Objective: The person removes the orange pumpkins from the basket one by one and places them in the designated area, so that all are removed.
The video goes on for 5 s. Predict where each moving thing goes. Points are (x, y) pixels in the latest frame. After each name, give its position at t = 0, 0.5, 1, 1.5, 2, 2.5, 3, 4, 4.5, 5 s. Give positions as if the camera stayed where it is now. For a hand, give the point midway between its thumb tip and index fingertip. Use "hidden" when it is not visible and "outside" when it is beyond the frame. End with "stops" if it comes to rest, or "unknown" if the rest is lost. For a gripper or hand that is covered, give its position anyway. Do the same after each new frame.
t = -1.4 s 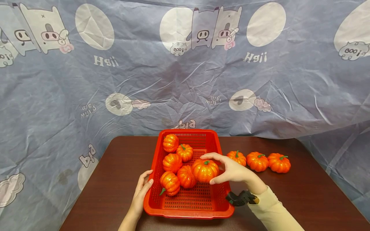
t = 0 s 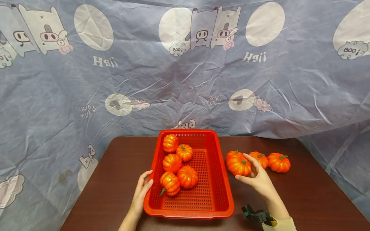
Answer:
small orange pumpkin: (239, 166) (240, 178) (240, 180) stops
right hand: (244, 165) (243, 177) (243, 180) (245, 180) (249, 176) (244, 159) (226, 148) (189, 158) (183, 167) (184, 173)

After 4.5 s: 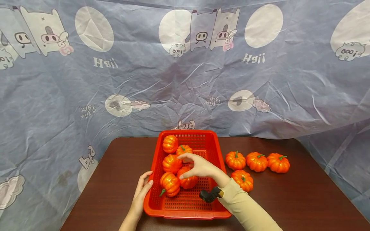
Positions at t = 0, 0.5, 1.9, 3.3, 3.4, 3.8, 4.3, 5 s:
small orange pumpkin: (187, 178) (187, 177) (187, 175) (218, 155) (223, 154) (244, 154) (259, 163) (265, 172)
right hand: (183, 167) (184, 174) (189, 171) (226, 151) (231, 150) (251, 152) (267, 160) (276, 174)

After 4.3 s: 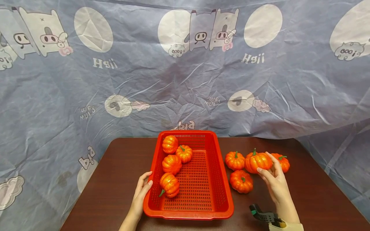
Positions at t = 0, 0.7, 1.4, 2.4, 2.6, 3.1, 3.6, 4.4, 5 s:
small orange pumpkin: (258, 163) (264, 172) (263, 177) (265, 183) stops
right hand: (267, 160) (276, 174) (272, 177) (275, 175) (275, 171) (264, 156) (246, 142) (214, 133) (187, 144)

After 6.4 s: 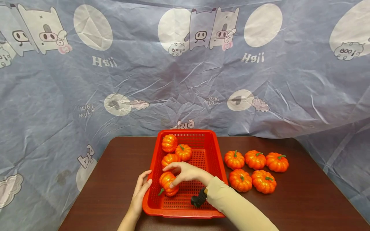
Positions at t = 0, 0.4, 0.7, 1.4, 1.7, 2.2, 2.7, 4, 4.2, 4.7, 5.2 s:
small orange pumpkin: (169, 184) (169, 184) (170, 183) (171, 169) (173, 160) (186, 150) (203, 147) (252, 150) (259, 151) (274, 158) (285, 164)
right hand: (171, 179) (172, 181) (173, 180) (177, 164) (181, 155) (195, 146) (213, 144) (265, 150) (272, 153) (285, 162) (297, 169)

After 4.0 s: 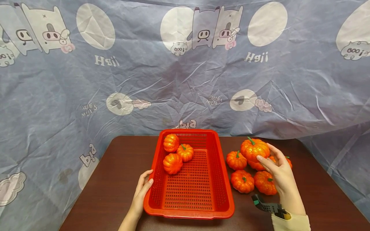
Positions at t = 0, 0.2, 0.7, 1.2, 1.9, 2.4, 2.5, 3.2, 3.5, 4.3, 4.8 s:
small orange pumpkin: (255, 151) (262, 152) (277, 159) (289, 165) (291, 175) (290, 178) (290, 178) (288, 181) stops
right hand: (268, 151) (275, 155) (289, 164) (300, 170) (302, 179) (301, 182) (301, 183) (300, 185) (301, 184) (302, 173) (283, 153)

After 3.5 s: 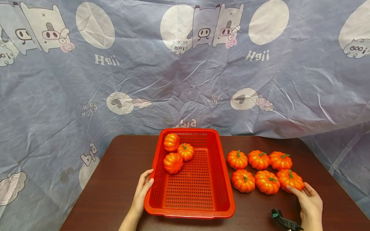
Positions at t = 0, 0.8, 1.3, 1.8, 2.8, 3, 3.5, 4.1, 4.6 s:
right hand: (302, 183) (303, 173) (284, 153) (258, 133) (205, 125) (198, 127) (187, 137) (181, 147) (179, 153)

